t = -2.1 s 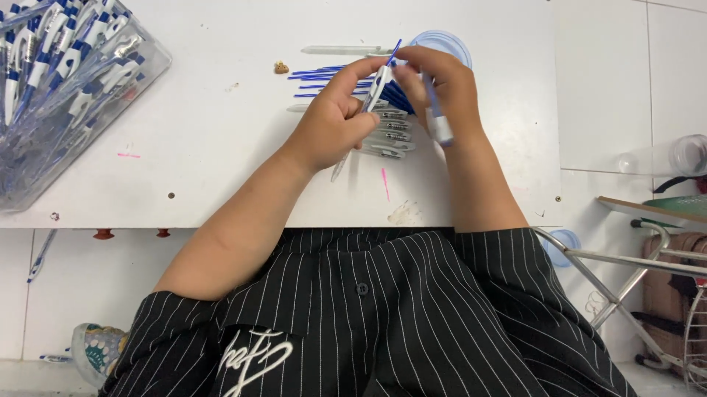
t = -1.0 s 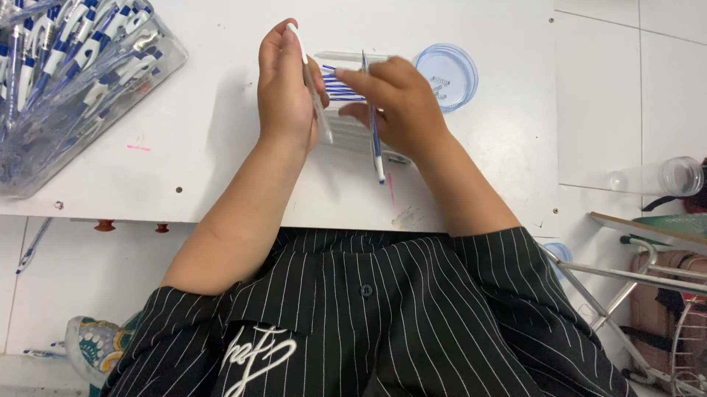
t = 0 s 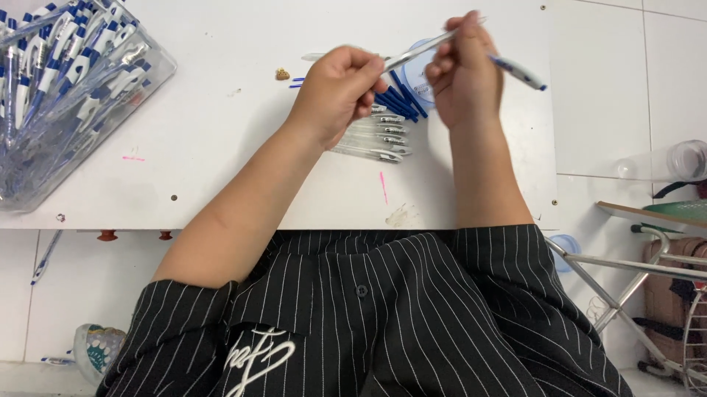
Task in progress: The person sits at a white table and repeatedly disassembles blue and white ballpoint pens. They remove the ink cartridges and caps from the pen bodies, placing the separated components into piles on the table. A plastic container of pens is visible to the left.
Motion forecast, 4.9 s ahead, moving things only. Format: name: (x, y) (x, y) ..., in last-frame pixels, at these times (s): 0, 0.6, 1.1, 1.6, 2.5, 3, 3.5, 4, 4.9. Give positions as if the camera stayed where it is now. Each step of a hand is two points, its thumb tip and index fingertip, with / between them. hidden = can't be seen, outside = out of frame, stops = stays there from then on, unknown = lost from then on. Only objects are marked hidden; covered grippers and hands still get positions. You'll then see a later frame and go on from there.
blue and white ballpoint pen: (506, 66) (497, 88) (364, 143) (382, 130) (393, 126) (409, 123) (449, 107) (433, 108) (482, 70)
clear pen body with white clip: (425, 45) (456, 56) (325, 116) (327, 114) (327, 114) hidden hidden hidden hidden
clear pen body with white clip: hidden hidden hidden hidden hidden (361, 60) (358, 64) (370, 74) (357, 101)
blue pen push cap: hidden hidden hidden hidden hidden outside (361, 4) (385, 19) (393, 45)
left hand: (382, 62)/(381, 70) (354, 44)/(356, 43) (61, 43)/(36, 40) (54, 64)/(63, 64) unknown
right hand: (477, 10)/(454, 25) (484, 24)/(477, 42) (329, 122)/(348, 108) (358, 101)/(363, 102) (362, 89)/(362, 94) (357, 95)/(360, 108) (400, 71)/(393, 55) (382, 78)/(381, 74) (457, 29)/(413, 22)

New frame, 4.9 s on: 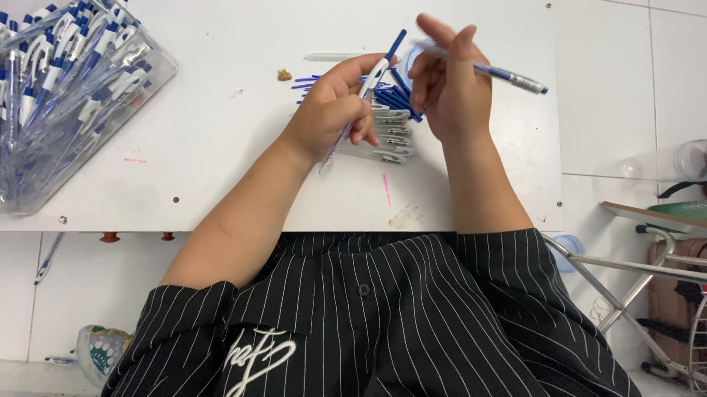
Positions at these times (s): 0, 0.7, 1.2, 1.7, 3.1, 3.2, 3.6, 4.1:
blue and white ballpoint pen: (486, 69) (453, 116) (491, 69) (406, 118) (505, 72) (509, 70) (538, 67) (483, 84)
clear pen body with white clip: (359, 101) (362, 97) (365, 117) (340, 97) (443, 45) (450, 43) (481, 39) (446, 67)
blue pen push cap: (395, 45) (384, 32) (433, 61) hidden hidden hidden hidden hidden
thin blue ink cartridge: hidden hidden hidden hidden (377, 68) (382, 68) (400, 56) (391, 61)
left hand: (362, 114)/(396, 62) (367, 104)/(385, 47) (369, 121)/(403, 73) (335, 41)/(351, 41) (381, 66)/(378, 76) (386, 68)/(381, 79) (407, 57)/(397, 67) (390, 54)/(383, 61)
right hand: (461, 29)/(416, 21) (411, 64)/(388, 54) (449, 29)/(447, 32) (366, 101)/(365, 75) (476, 23)/(454, 39) (479, 24)/(458, 40) (514, 15)/(489, 35) (422, 66)/(432, 82)

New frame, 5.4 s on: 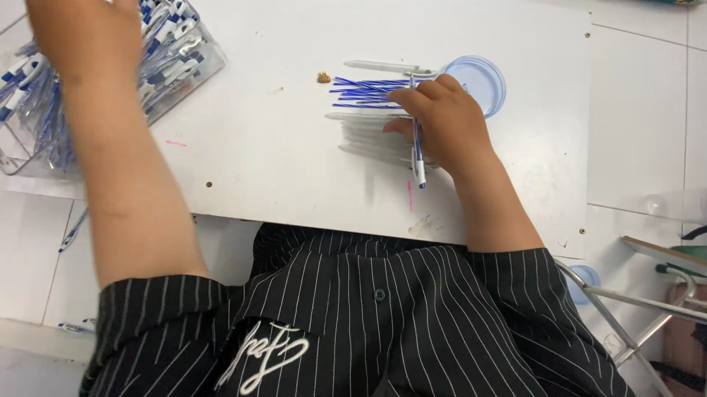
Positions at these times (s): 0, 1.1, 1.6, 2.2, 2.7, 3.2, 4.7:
blue and white ballpoint pen: (418, 135) (445, 155) (508, 123) (472, 130) (500, 107) (511, 106) (446, 122)
clear pen body with white clip: hidden (392, 87) (395, 68) (415, 85) (405, 127) (396, 116) (396, 95)
blue pen push cap: hidden (400, 24) (405, 7) (439, 37) (439, 51) (440, 64) hidden
left hand: (156, 13)/outside (401, 34)/(415, 20) (402, 74)/(412, 52) (416, 100)/(420, 70) (411, 136)/(451, 83) (403, 118)/(443, 78) (410, 79)/(388, 44)
right hand: (388, 123)/(394, 99) (390, 123)/(389, 128) (476, 78)/(434, 68) (427, 93)/(427, 89) (449, 77)/(441, 82) (467, 67)/(440, 61) (414, 109)/(420, 73)

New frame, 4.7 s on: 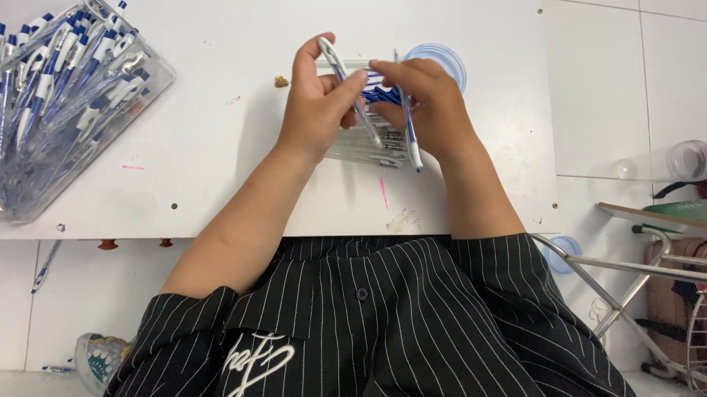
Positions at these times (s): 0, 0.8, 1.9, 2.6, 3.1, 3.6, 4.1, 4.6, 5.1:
blue and white ballpoint pen: (407, 114) (513, 80) (444, 101) (365, 144) (373, 144) (382, 142) (418, 130) (433, 95) (416, 118)
clear pen body with white clip: (351, 92) (444, 56) (426, 64) (321, 112) (326, 112) (326, 112) (326, 112) hidden hidden
thin blue ink cartridge: hidden (392, 88) (340, 82) hidden hidden hidden hidden hidden hidden
clear pen body with white clip: hidden hidden hidden hidden hidden hidden (197, 71) (350, 79) (353, 81)
left hand: (362, 74)/(337, 40) (382, 97)/(387, 93) (323, 86)/(323, 86) (65, 6)/outside (69, 63)/(61, 66) (62, 49)/(60, 56) outside/(210, 37) (350, 69)/(371, 45) (361, 84)/(362, 43)
right hand: (374, 104)/(373, 67) (487, 21)/(459, 40) (408, 62)/(427, 66) (334, 123)/(349, 119) (354, 114)/(354, 121) (355, 108)/(364, 115) (385, 90)/(368, 63) (385, 82)/(378, 64) (368, 92)/(360, 84)

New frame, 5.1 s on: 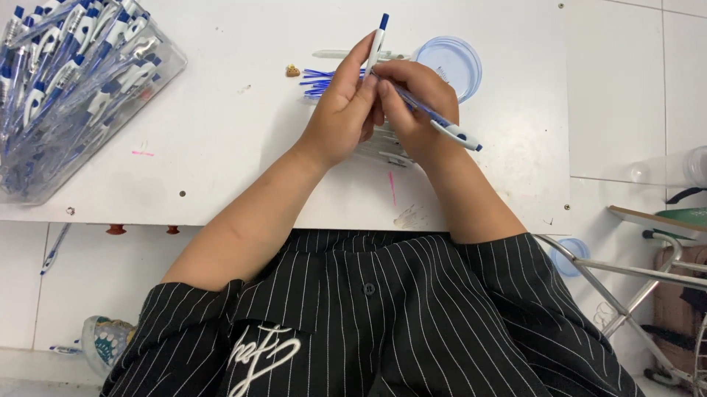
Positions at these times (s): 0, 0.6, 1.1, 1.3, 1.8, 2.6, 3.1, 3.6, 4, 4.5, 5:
blue and white ballpoint pen: (431, 112) (470, 87) (451, 106) (433, 127) (469, 93) (403, 128) (498, 87) (518, 79) (530, 76) (561, 59) (517, 73)
clear pen body with white clip: (368, 73) (379, 107) (367, 92) (364, 93) (378, 108) (353, 87) (440, 53) (458, 48) (468, 45) (514, 37) (477, 54)
blue pen push cap: (383, 21) (414, 70) (392, 40) (390, 44) (413, 73) hidden hidden hidden hidden hidden hidden
thin blue ink cartridge: hidden hidden hidden hidden hidden hidden hidden (380, 71) (394, 63) (414, 65) (362, 63)
left hand: (376, 76)/(378, 34) (376, 119)/(412, 66) (366, 100)/(385, 46) (366, 102)/(383, 51) (383, 116)/(409, 65) (328, 45)/(329, 39) (375, 80)/(390, 78) (382, 71)/(384, 74) (394, 65)/(393, 73) (412, 64)/(410, 73) (357, 62)/(361, 68)
right hand: (383, 84)/(375, 76) (429, 49)/(416, 63) (399, 80)/(384, 66) (387, 88)/(373, 77) (424, 49)/(416, 61) (359, 120)/(361, 83) (470, 32)/(442, 42) (495, 24)/(464, 38) (508, 23)/(478, 38) (550, 10)/(516, 35) (500, 12)/(483, 35)

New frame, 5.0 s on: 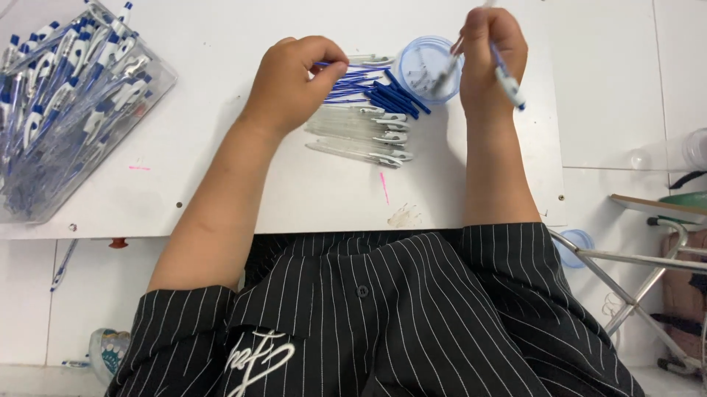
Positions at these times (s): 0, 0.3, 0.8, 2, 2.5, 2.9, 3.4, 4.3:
blue and white ballpoint pen: (499, 66) (409, 130) (376, 142) (391, 131) (399, 127) (433, 102) (429, 99) (464, 76)
clear pen body with white clip: (458, 50) (373, 91) (329, 106) (325, 103) hidden hidden hidden hidden
thin blue ink cartridge: (345, 66) (335, 79) (320, 66) (320, 66) hidden hidden hidden hidden
blue and white ballpoint pen: hidden hidden hidden (208, 28) (361, 68) (328, 65) (359, 76) (356, 112)
left hand: (341, 65)/(346, 71) (325, 82)/(332, 78) unknown
right hand: (477, 8)/(463, 31) (360, 107)/(375, 96) (342, 121)/(352, 112) (349, 100)/(354, 86) (370, 89)/(370, 97) (395, 69)/(367, 57) (374, 84)/(368, 69) (414, 43)/(400, 50)

